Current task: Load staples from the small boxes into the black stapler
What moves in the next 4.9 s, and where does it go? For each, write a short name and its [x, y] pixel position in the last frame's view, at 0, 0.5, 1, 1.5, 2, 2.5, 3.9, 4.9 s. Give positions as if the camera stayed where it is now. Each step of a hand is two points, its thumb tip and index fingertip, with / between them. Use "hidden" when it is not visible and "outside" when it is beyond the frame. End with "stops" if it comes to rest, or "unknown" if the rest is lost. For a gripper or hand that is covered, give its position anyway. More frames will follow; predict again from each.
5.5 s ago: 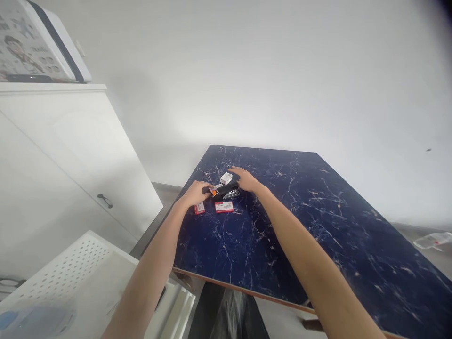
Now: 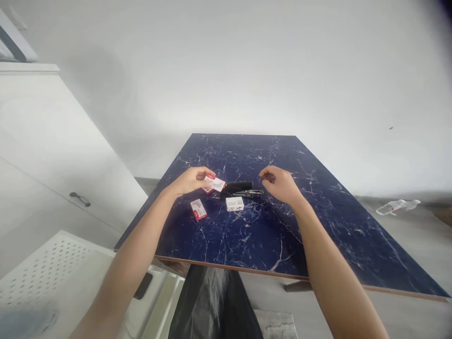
red and white staple box: [215, 184] [230, 184] [224, 180] [227, 182] [230, 178] [231, 179] [212, 203] [212, 203]
left hand: [213, 186]/[215, 179] [221, 183]/[226, 176] [220, 178]/[220, 175] [220, 179]/[223, 177] [224, 179]/[224, 175] [224, 179]/[225, 175] [216, 181]/[219, 182] [217, 181]/[218, 163]
right hand: [263, 183]/[258, 179] [237, 185]/[237, 176] [245, 177]/[243, 171] [245, 182]/[239, 182] [260, 166]/[260, 170] [249, 172]/[243, 178] [256, 179]/[257, 176] [256, 193]/[252, 187]

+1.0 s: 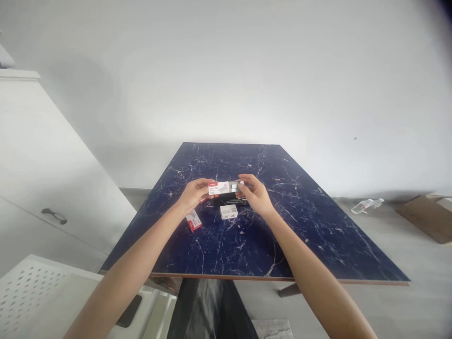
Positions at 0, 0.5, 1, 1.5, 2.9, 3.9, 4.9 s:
red and white staple box: [220, 188] [222, 191] [226, 186] [227, 187] [208, 212] stops
left hand: [216, 186]/[216, 183] [216, 188]/[219, 186] [220, 187]/[220, 184] [220, 188]/[220, 184] [212, 189]/[214, 190] [212, 189]/[213, 172] [214, 191]/[216, 178]
right hand: [240, 185]/[238, 179] [240, 189]/[234, 189] [253, 174]/[253, 178] [243, 180]/[237, 186] [250, 186]/[250, 183] [250, 200]/[246, 194] [249, 200]/[246, 195]

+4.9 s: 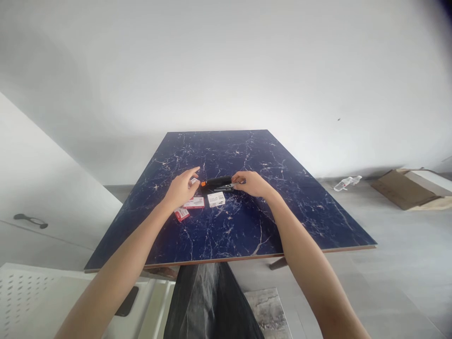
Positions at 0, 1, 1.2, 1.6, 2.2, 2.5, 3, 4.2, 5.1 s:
small white staple box: [216, 199] [216, 199] [216, 199] [226, 209] [225, 209] [225, 208] [225, 208] [219, 157] [211, 178]
red and white staple box: [182, 214] [182, 214] [182, 214] [182, 214] [182, 214] [182, 214] [182, 214] [203, 191] [206, 190]
red and white staple box: [194, 202] [194, 202] [194, 202] [201, 206] [206, 197] [206, 197] [206, 197] [206, 197] [208, 201]
red and white staple box: [194, 181] [194, 181] [194, 181] [194, 181] [190, 186] [207, 192] [207, 191] [209, 196] [209, 198]
left hand: [199, 181]/[200, 168] [206, 193]/[206, 180] [216, 198]/[216, 184] [195, 212]/[203, 198] [196, 195]/[196, 178] [208, 201]/[212, 181] [209, 204]/[208, 176] [211, 206]/[211, 182] [206, 193]/[208, 171]
right hand: [235, 187]/[232, 182] [230, 190]/[225, 164] [230, 181]/[228, 162] [227, 219]/[226, 204] [225, 219]/[227, 205] [225, 219]/[227, 205] [225, 219]/[225, 204] [217, 163]/[224, 154] [223, 175]/[225, 175]

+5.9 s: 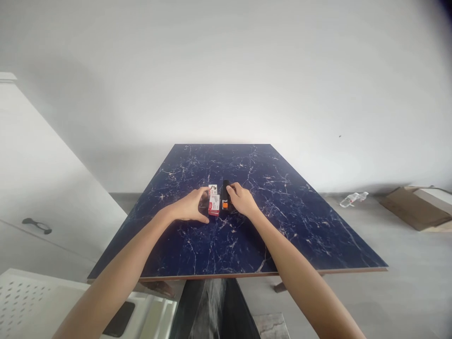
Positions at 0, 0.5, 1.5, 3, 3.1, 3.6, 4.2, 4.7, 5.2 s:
black stapler with orange tab: [225, 197] [226, 197] [226, 198] [303, 185] [304, 182] [302, 181] [307, 191] stops
small white staple box: [213, 190] [213, 190] [217, 190] [288, 181] stops
red and white staple box: [214, 203] [216, 202] [216, 202] [292, 189] stops
red and white staple box: [214, 214] [216, 212] [216, 212] [293, 199] stops
red and white staple box: [214, 211] [216, 209] [216, 209] [293, 196] stops
left hand: [209, 221]/[211, 188] [212, 202]/[213, 192] [218, 213]/[221, 193] [284, 205]/[284, 183] [264, 200]/[265, 184] [231, 194]/[229, 186] [228, 197]/[226, 184] [231, 199]/[230, 185] [229, 196]/[229, 187]
right hand: [229, 187]/[228, 189] [228, 188]/[228, 189] [225, 191]/[227, 188] [302, 183]/[307, 181] [307, 182]/[311, 180] [283, 189]/[289, 179] [229, 204]/[233, 184] [234, 203]/[233, 189] [257, 192]/[254, 185]

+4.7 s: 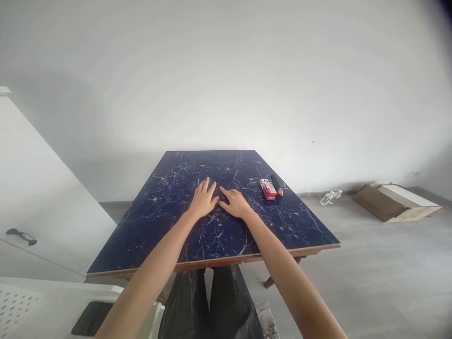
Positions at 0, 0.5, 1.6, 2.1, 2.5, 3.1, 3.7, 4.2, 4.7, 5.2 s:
black stapler with orange tab: [277, 186] [277, 186] [266, 183] [222, 188] [181, 193] [177, 194] [180, 194] [177, 197] stops
small white staple box: [265, 183] [265, 183] [255, 182] [210, 186] [178, 185] stops
red and white staple box: [269, 189] [269, 189] [259, 188] [217, 193] [178, 190] [174, 190] [174, 189] [173, 189] [160, 187] [161, 193]
red and white staple box: [270, 198] [270, 198] [260, 197] [218, 201] hidden hidden hidden hidden hidden hidden
red and white staple box: [270, 195] [270, 195] [260, 194] [217, 198] hidden hidden hidden hidden [173, 191] [173, 191]
left hand: [218, 198]/[217, 187] [216, 196]/[216, 188] [215, 197]/[220, 191] [216, 204]/[216, 189] [174, 202]/[183, 189] [166, 193]/[172, 187] [168, 195]/[172, 187] [168, 193]/[171, 190] [154, 192]/[155, 187] [158, 195]/[162, 194]
right hand: [220, 202]/[220, 189] [239, 191]/[237, 185] [265, 185]/[268, 183] [223, 188]/[226, 185] [181, 195]/[187, 190] [194, 197]/[189, 184] [196, 194]/[193, 187] [204, 194]/[194, 192] [204, 183]/[201, 182] [200, 190]/[197, 191]

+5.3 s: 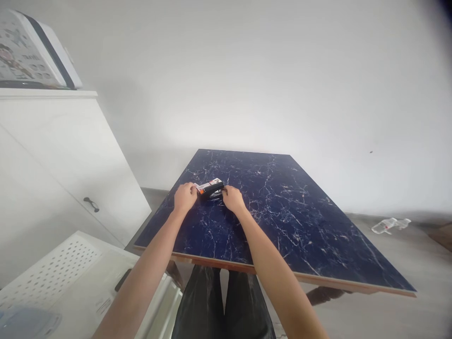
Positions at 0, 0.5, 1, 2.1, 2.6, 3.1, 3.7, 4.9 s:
red and white staple box: [194, 186] [193, 188] [192, 183] [210, 186] [207, 185] [210, 188] [211, 188] [208, 182]
left hand: [194, 188]/[197, 189] [193, 192]/[192, 188] [192, 187]/[192, 182] [206, 187]/[206, 183] [203, 185]/[203, 182] [208, 187]/[207, 184] [207, 188]/[207, 184] [202, 183]/[201, 179]
right hand: [225, 191]/[222, 191] [225, 193]/[222, 188] [225, 197]/[221, 192] [221, 183]/[219, 184] [225, 198]/[225, 197] [224, 184]/[223, 184] [221, 184]/[222, 184] [221, 182]/[218, 182]

